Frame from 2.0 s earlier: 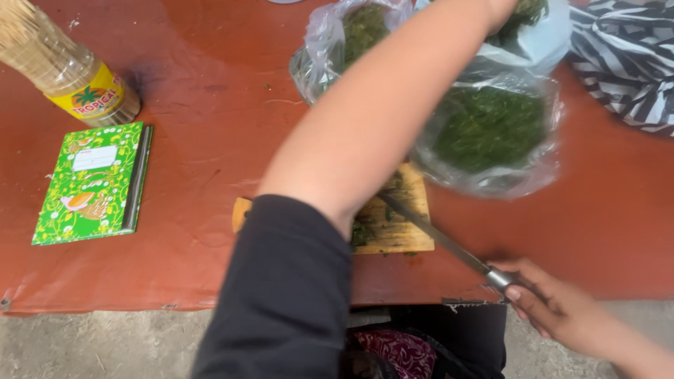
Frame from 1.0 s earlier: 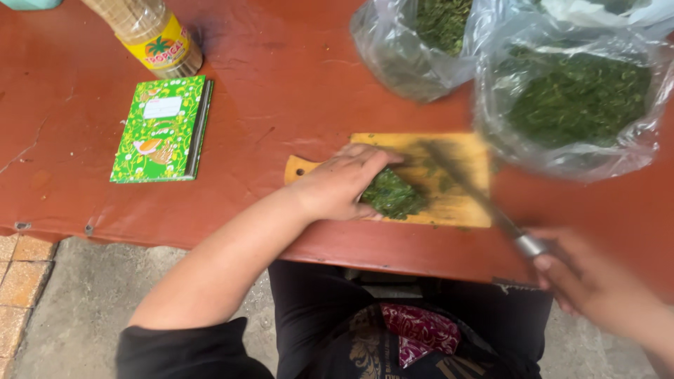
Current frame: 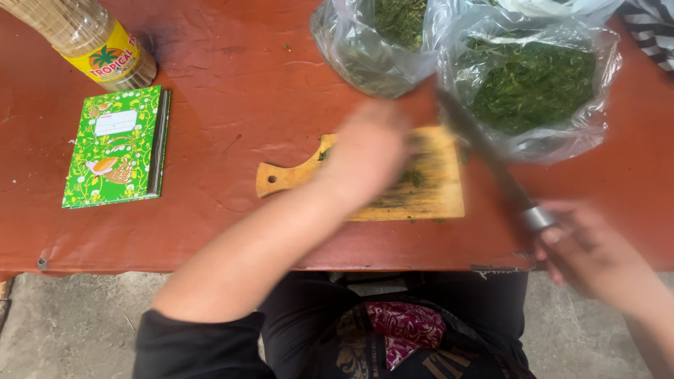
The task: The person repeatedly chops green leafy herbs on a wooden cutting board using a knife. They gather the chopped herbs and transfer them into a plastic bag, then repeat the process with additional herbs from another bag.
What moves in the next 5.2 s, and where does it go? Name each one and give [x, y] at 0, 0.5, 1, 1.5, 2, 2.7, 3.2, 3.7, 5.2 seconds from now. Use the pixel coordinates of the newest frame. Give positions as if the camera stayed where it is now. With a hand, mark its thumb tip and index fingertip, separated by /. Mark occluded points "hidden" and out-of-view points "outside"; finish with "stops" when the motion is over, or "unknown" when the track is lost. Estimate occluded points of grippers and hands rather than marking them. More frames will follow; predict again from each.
long knife with wooden handle: [513, 189] [539, 176] [576, 180] [477, 198] [459, 211] [456, 203] [457, 205] [457, 222] [450, 259]
bunch of green leafy herbs: [381, 168] [364, 162] [364, 162] [364, 162] [379, 160] [375, 155] [372, 154] [375, 161] [372, 163]
left hand: [406, 154]/[396, 135] [470, 163]/[475, 154] [453, 64]/[459, 55] [345, 199]/[334, 115] [389, 184]/[387, 133] [388, 177]/[400, 161] [391, 176]/[393, 152] [395, 177]/[385, 151] [392, 182]/[393, 146]
right hand: [545, 237]/[534, 211] [571, 233]/[560, 206] [593, 233]/[578, 228] [514, 241]/[500, 214] [476, 253]/[476, 221] [481, 247]/[470, 217] [488, 250]/[474, 219] [486, 280]/[477, 235] [489, 307]/[476, 277]

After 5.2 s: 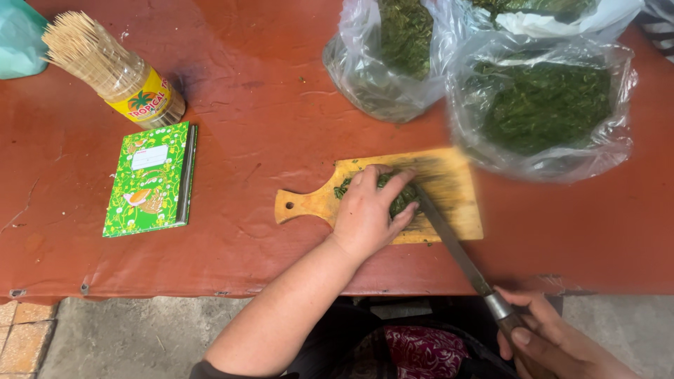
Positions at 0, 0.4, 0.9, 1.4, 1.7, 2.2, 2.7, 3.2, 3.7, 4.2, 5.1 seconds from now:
long knife with wooden handle: [477, 281] [508, 264] [484, 257] [485, 254] [484, 265] [447, 225] [472, 230] [474, 249] [462, 232] [477, 243] [474, 235]
bunch of green leafy herbs: [388, 194] [389, 189] [391, 192] [392, 196] [392, 196] [394, 193] [397, 192] [399, 192] [404, 189] [409, 186] [401, 187]
left hand: [411, 206]/[410, 170] [409, 207]/[416, 192] [414, 205]/[404, 175] [414, 207]/[402, 174] [413, 205]/[402, 181] [414, 203]/[403, 182] [414, 204]/[406, 174] [414, 202]/[406, 185] [417, 203]/[411, 184] [419, 208]/[416, 180] [407, 196]/[398, 186]
right hand: [522, 333]/[506, 301] [554, 315]/[533, 279] [522, 313]/[511, 275] [521, 312]/[508, 274] [529, 316]/[512, 283] [479, 264]/[469, 246] [506, 270]/[493, 250] [513, 290]/[496, 264] [481, 255]/[469, 238] [491, 264]/[480, 245] [516, 274]/[497, 250]

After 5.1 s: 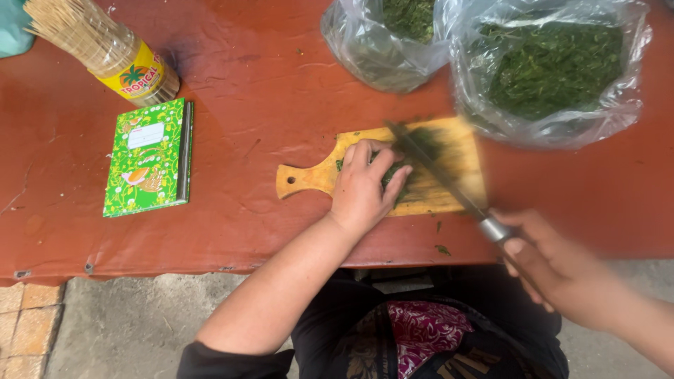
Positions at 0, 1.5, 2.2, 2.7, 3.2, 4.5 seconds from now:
long knife with wooden handle: [474, 210] [457, 205] [488, 206] [487, 232] [436, 190] [485, 234]
left hand: [406, 170]/[397, 160] [414, 182]/[409, 155] [407, 182]/[396, 156] [403, 180]/[397, 166] [403, 184]/[401, 164] [409, 187]/[401, 162]
right hand: [515, 247]/[497, 224] [479, 229]/[469, 215] [520, 243]/[508, 224] [531, 270]/[512, 244] [464, 220]/[456, 207] [505, 254]/[495, 238]

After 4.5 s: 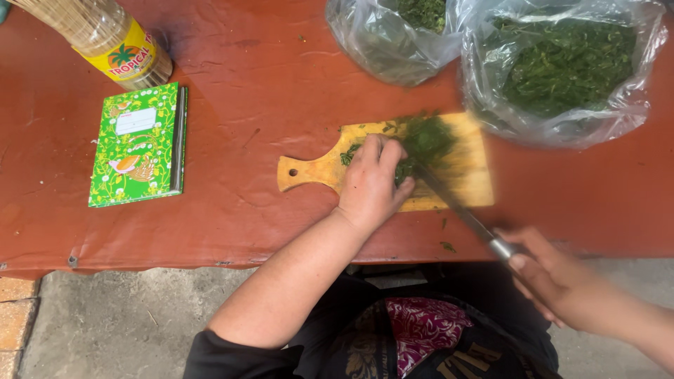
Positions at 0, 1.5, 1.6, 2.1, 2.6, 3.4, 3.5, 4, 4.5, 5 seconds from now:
long knife with wooden handle: [480, 230] [468, 219] [458, 208] [454, 199] [435, 187] [484, 229] [460, 208] [463, 187] [488, 191] [495, 184]
bunch of green leafy herbs: [408, 151] [407, 153] [408, 154] [407, 152] [405, 150] [406, 151] [406, 148] [397, 144] [383, 156] [383, 156]
left hand: [407, 181]/[401, 155] [400, 169]/[389, 157] [400, 169]/[391, 158] [404, 177]/[388, 150] [403, 178]/[386, 150] [405, 178]/[386, 150] [404, 176]/[385, 148] [393, 173]/[373, 141] [427, 236]/[449, 218] [451, 221]/[463, 211]
right hand: [500, 249]/[489, 233] [499, 253]/[487, 232] [482, 237]/[473, 221] [483, 228]/[473, 210] [462, 213]/[452, 197] [509, 251]/[496, 234] [490, 233]/[480, 219] [500, 214]/[487, 203] [533, 225]/[507, 209] [537, 220]/[514, 200]

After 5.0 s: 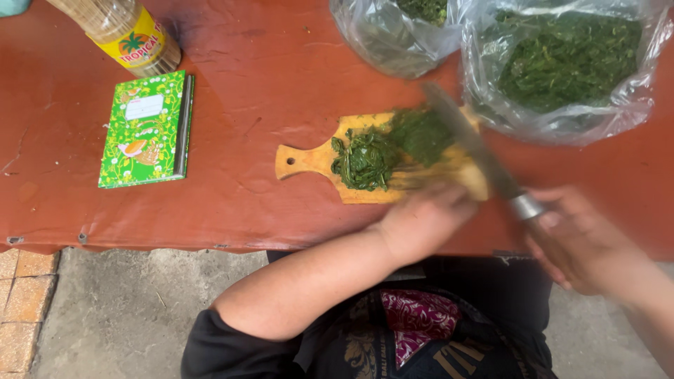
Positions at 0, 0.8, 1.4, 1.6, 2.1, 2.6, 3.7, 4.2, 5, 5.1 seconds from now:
long knife with wooden handle: [503, 182] [467, 205] [469, 225] [469, 226] [444, 202] [451, 205] [463, 206] [458, 205] [449, 177] [453, 177]
bunch of green leafy herbs: [392, 148] [397, 147] [407, 151] [407, 152] [411, 154] [413, 151] [418, 148] [420, 147] [414, 141] [414, 141]
left hand: [455, 217]/[468, 207] [389, 178]/[371, 134] [391, 165]/[373, 150] [391, 166]/[374, 152] [391, 166]/[380, 158] [401, 174]/[381, 150] [402, 175]/[384, 150] [403, 174]/[386, 148] [400, 168]/[383, 141] [402, 171]/[383, 140]
right hand: [544, 220]/[523, 198] [505, 239]/[488, 219] [507, 269]/[492, 236] [507, 269]/[492, 239] [471, 231]/[457, 211] [485, 243]/[471, 207] [480, 236]/[462, 200] [472, 236]/[456, 198] [475, 210]/[460, 178] [481, 209]/[467, 176]

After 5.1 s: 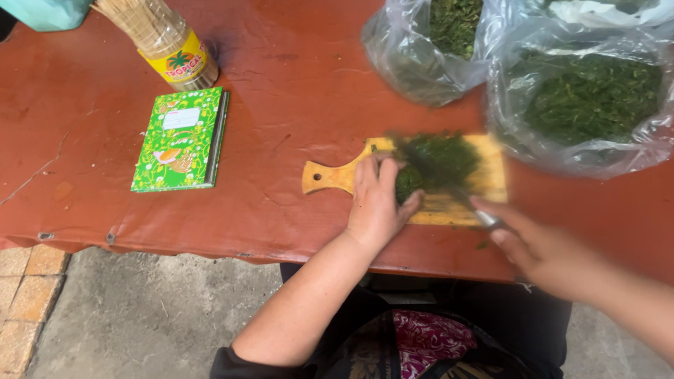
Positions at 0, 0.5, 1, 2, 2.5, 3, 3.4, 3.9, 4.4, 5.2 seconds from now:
long knife with wooden handle: [467, 203] [474, 219] [453, 209] [491, 232] [443, 194] [449, 202] [458, 215] [453, 209] [472, 209] [483, 231]
left hand: [418, 194]/[402, 163] [416, 193]/[399, 157] [409, 184]/[391, 152] [416, 195]/[414, 176] [420, 199]/[414, 177] [421, 202]/[414, 182] [424, 203]/[415, 183] [419, 197]/[412, 177] [416, 190]/[402, 166] [409, 193]/[403, 178]
right hand: [494, 237]/[480, 203] [499, 257]/[483, 224] [476, 244]/[457, 209] [526, 279]/[506, 238] [467, 235]/[447, 198] [478, 246]/[458, 208] [488, 256]/[466, 215] [482, 255]/[462, 213] [499, 252]/[485, 215] [517, 276]/[498, 232]

